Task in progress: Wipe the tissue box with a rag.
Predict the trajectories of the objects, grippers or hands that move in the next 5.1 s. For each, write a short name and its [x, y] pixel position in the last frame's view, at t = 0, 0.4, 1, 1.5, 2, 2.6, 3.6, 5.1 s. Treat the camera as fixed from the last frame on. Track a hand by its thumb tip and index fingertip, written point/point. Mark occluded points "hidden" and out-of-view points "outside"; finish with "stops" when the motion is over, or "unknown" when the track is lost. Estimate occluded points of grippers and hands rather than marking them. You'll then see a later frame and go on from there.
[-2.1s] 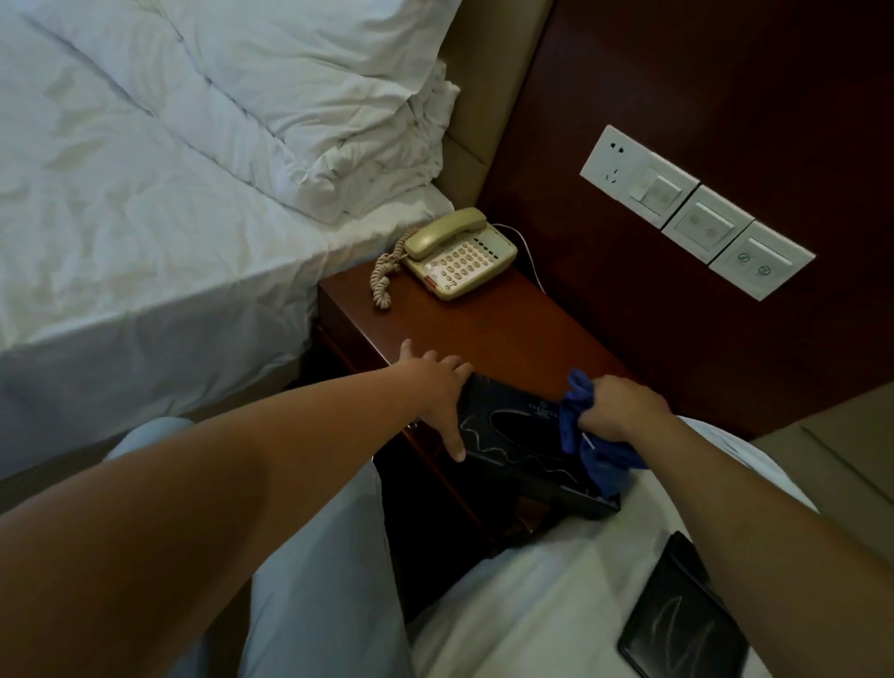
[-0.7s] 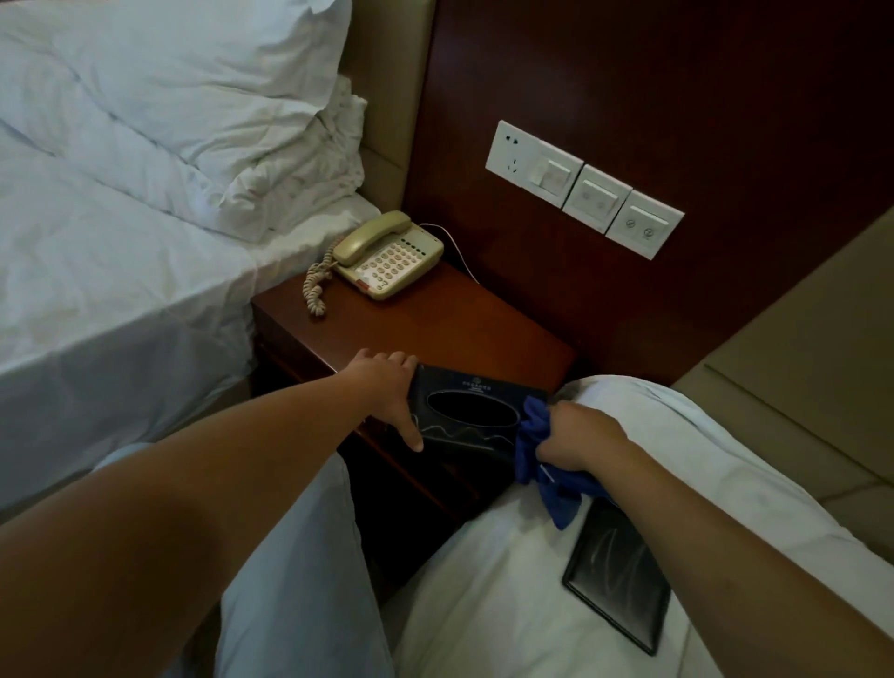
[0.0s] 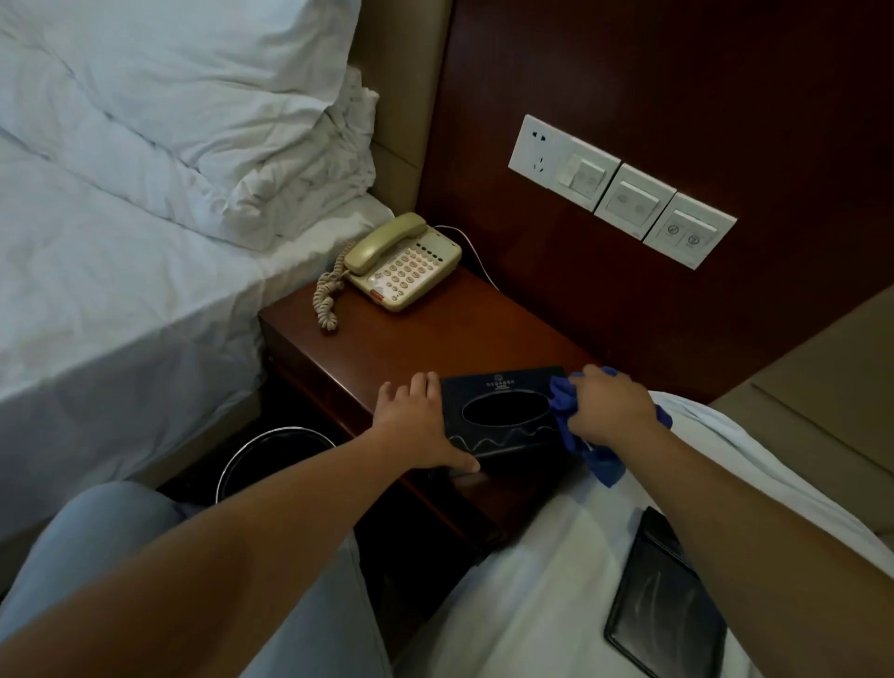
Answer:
black tissue box: [503, 415] [502, 415] [500, 415] [498, 415] [495, 414] [527, 412] [502, 416] [509, 397]
blue rag: [580, 426] [509, 448] [573, 422] [568, 417] [478, 440] [429, 398] [572, 429] [560, 432]
left hand: [479, 467]/[434, 369] [483, 470]/[433, 370] [472, 472]/[437, 372] [472, 471]/[436, 371] [447, 477]/[429, 370] [451, 471]/[449, 418] [464, 468]/[430, 385] [480, 350]/[461, 365]
right hand: [578, 415]/[572, 396] [510, 453]/[507, 426] [563, 403]/[569, 385] [559, 403]/[561, 386] [478, 460]/[472, 426] [425, 410]/[427, 393] [572, 422]/[582, 405] [566, 428]/[572, 409]

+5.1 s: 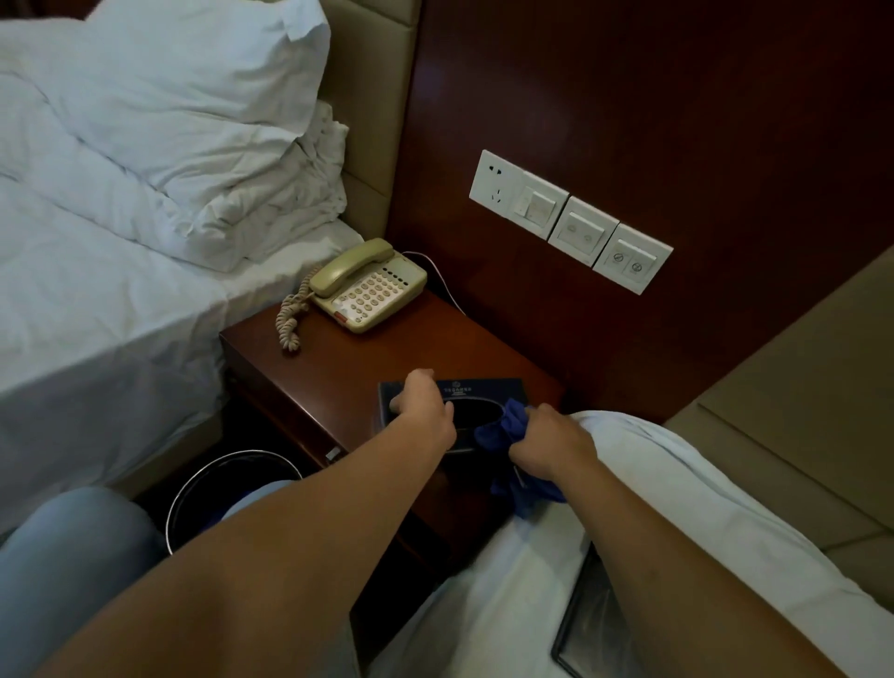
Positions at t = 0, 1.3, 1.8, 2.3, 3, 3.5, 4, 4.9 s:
black tissue box: [464, 417] [483, 419] [491, 407] [480, 442] [476, 438] [453, 381] [433, 331] [435, 362]
blue rag: [513, 450] [481, 340] [466, 308] [470, 384] [472, 361] [470, 358] [447, 339] [466, 322]
left hand: [434, 370]/[419, 385] [483, 446]/[477, 401] [490, 442]/[460, 363] [503, 453]/[473, 413] [483, 440]/[469, 383] unknown
right hand: [517, 447]/[525, 428] [487, 343]/[488, 321] [467, 320]/[479, 297] [449, 367]/[471, 349] [457, 348]/[472, 331] [474, 368]/[489, 337] [441, 360]/[456, 338] [455, 334]/[473, 318]

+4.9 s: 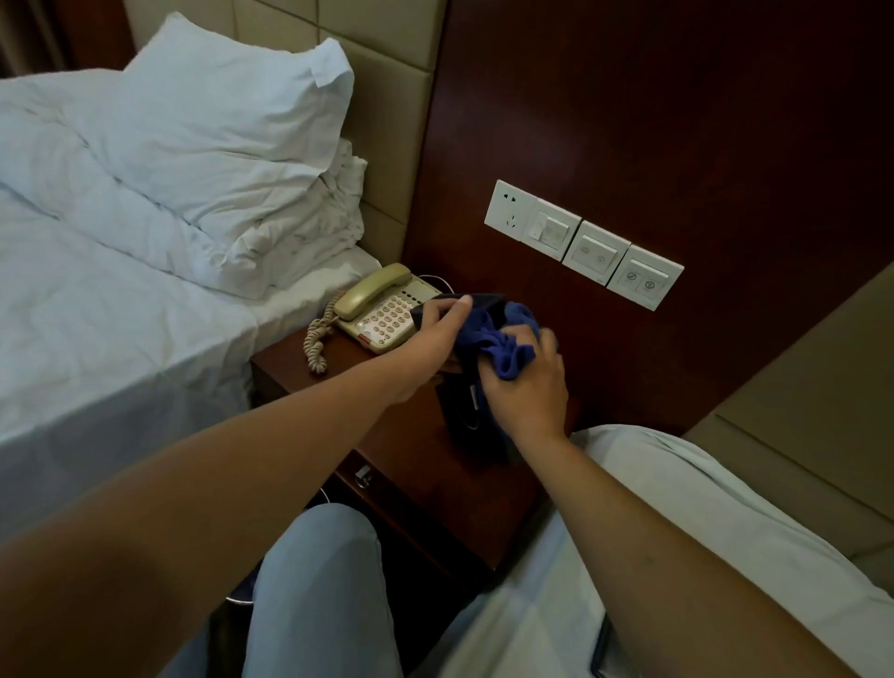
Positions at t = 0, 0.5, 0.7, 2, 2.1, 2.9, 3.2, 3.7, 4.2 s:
black tissue box: [465, 380] [478, 368] [482, 384] [478, 434] [471, 430] [454, 436] [443, 429] [460, 427] [460, 397]
blue rag: [494, 341] [517, 454] [528, 416] [497, 370] [500, 383] [466, 373] [504, 399] [522, 408] [502, 349]
left hand: [469, 300]/[466, 310] [485, 303]/[462, 296] [496, 326]/[469, 310] [465, 463]/[462, 364] [450, 458]/[447, 358] [429, 465]/[420, 359] [406, 464]/[397, 364] [457, 448]/[417, 356] [487, 410]/[425, 337]
right hand: [484, 353]/[500, 337] [520, 443]/[530, 425] [519, 398]/[526, 391] [477, 358]/[484, 347] [485, 376]/[495, 364] [457, 366]/[475, 363] [502, 391]/[521, 391] [515, 388]/[531, 386] [495, 340]/[507, 331]

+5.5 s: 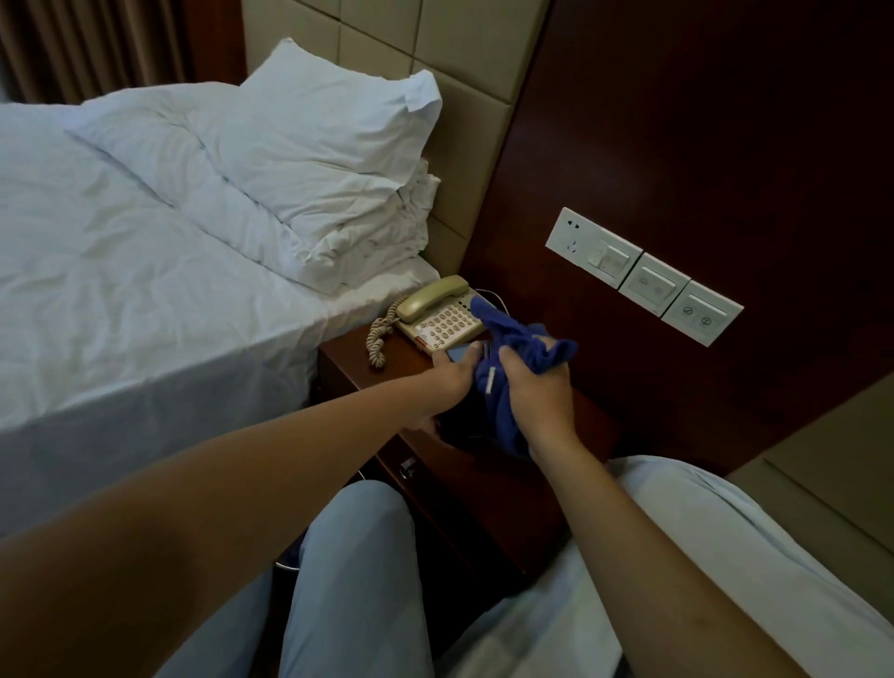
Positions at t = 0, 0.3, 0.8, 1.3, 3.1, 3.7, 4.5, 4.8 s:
black tissue box: [475, 398] [485, 398] [461, 396] [470, 397] [543, 386] [539, 412] [516, 445] [505, 419]
blue rag: [508, 366] [536, 412] [509, 407] [535, 400] [620, 514] [607, 539] [634, 497] [600, 494]
left hand: [473, 342]/[435, 354] [486, 333]/[442, 350] [485, 338]/[425, 355] [474, 364]/[425, 360] [480, 328]/[478, 346] [518, 307]/[522, 347] [482, 454]/[514, 417] [465, 435]/[496, 414]
right hand: [498, 350]/[513, 344] [516, 397]/[532, 399] [493, 393]/[507, 385] [528, 390]/[551, 393] [663, 461]/[637, 477] [638, 480]/[608, 505] [613, 444]/[605, 476] [580, 473]/[588, 467]

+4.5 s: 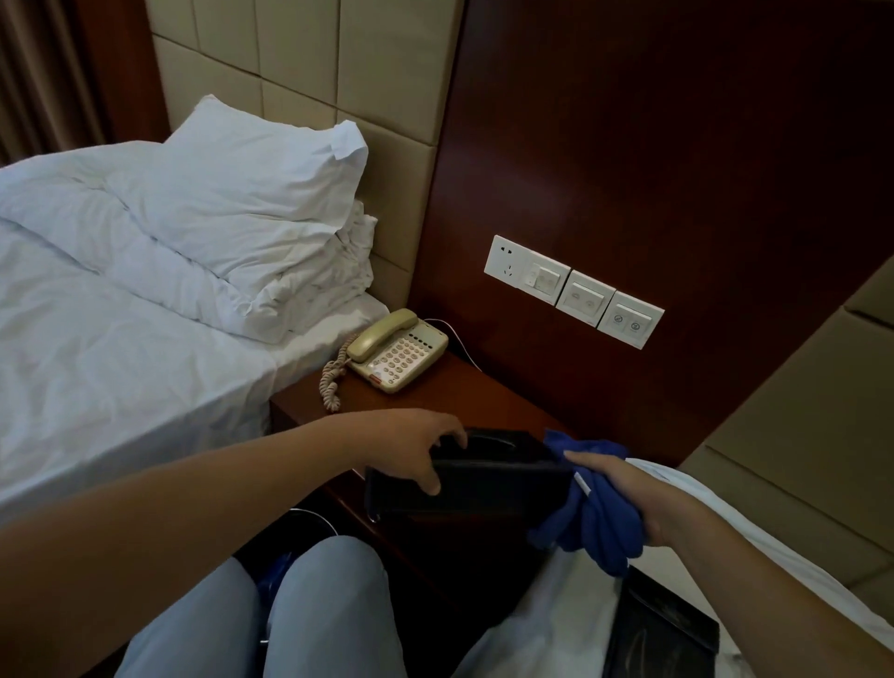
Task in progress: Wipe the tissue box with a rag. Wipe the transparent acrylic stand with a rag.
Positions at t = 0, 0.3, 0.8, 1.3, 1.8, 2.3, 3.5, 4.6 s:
black tissue box: [475, 472] [464, 447] [473, 421] [483, 388] [480, 381] stops
blue rag: [590, 506] [560, 507] [513, 460] [509, 427] [513, 427] [578, 510] outside [510, 526]
transparent acrylic stand: hidden hidden hidden hidden hidden outside outside [486, 513]
left hand: [439, 489]/[468, 446] [426, 469]/[455, 443] [435, 427]/[463, 409] [432, 396]/[455, 364] [450, 412]/[457, 374] [493, 501]/[507, 452] outside [469, 483]/[492, 501]
right hand: [564, 458]/[561, 489] [539, 489]/[546, 482] [505, 468]/[513, 453] [504, 428]/[514, 417] [506, 431]/[513, 415] [564, 489]/[576, 486] [880, 656]/[889, 661] [488, 519]/[494, 500]

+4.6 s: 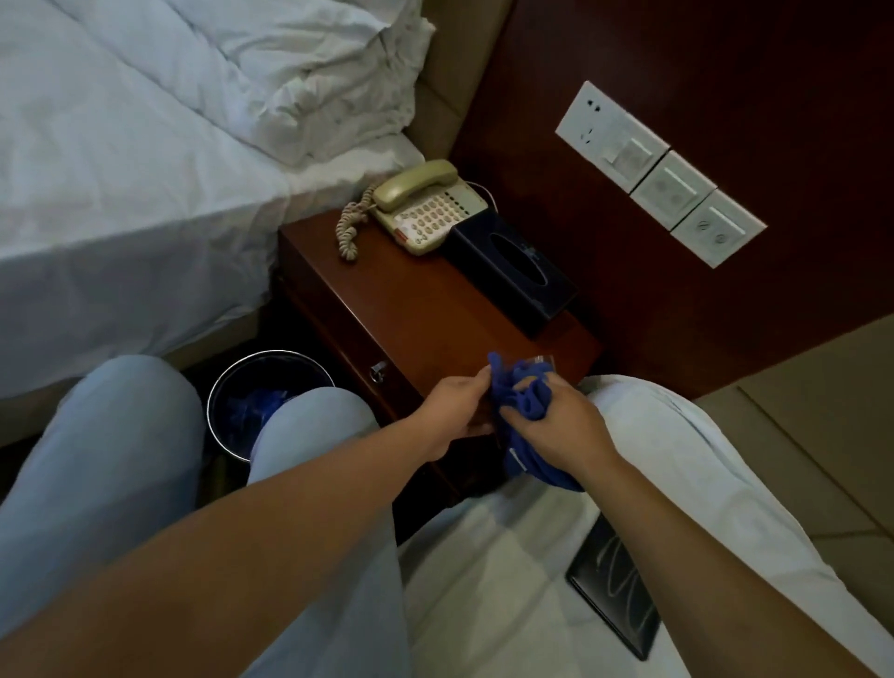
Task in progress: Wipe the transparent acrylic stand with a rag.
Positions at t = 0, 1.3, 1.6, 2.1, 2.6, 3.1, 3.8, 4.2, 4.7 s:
blue rag: [522, 417] [522, 349] [498, 361] [525, 363] [506, 378] [515, 396] [508, 398] [524, 397] [533, 396]
transparent acrylic stand: [506, 398] [498, 380] [490, 388] [489, 377] [494, 380] [495, 377] [501, 352] [503, 348] [508, 353]
left hand: [490, 366]/[508, 388] [499, 401]/[514, 369] [497, 402]/[513, 385] [494, 396]/[509, 366] [490, 398]/[501, 373] [474, 373]/[492, 371] [467, 356]/[482, 352] [466, 354]/[481, 348] [493, 375]/[502, 353]
right hand: [502, 405]/[511, 389] [513, 327]/[518, 315] [480, 344]/[492, 329] [511, 349]/[521, 332] [492, 377]/[496, 354] [498, 401]/[496, 376] [504, 414]/[500, 392] [515, 403]/[516, 382] [526, 403]/[525, 382]

